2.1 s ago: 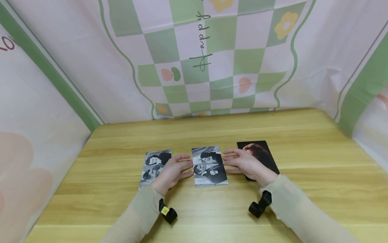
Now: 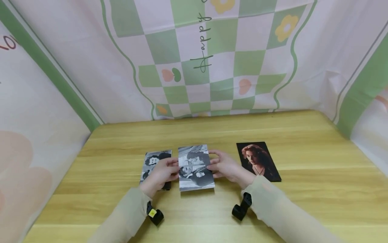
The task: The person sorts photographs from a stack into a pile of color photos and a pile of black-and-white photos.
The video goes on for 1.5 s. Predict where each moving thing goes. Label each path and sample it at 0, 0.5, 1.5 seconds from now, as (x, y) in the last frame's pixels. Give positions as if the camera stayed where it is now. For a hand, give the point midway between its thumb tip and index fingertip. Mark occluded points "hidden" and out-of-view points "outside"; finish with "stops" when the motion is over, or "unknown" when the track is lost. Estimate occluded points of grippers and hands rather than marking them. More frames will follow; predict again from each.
black-and-white photo of people by window blinds: (195, 167) (176, 166) (156, 169)
left hand: (188, 163) (170, 163) (151, 165)
right hand: (215, 159) (196, 158) (177, 163)

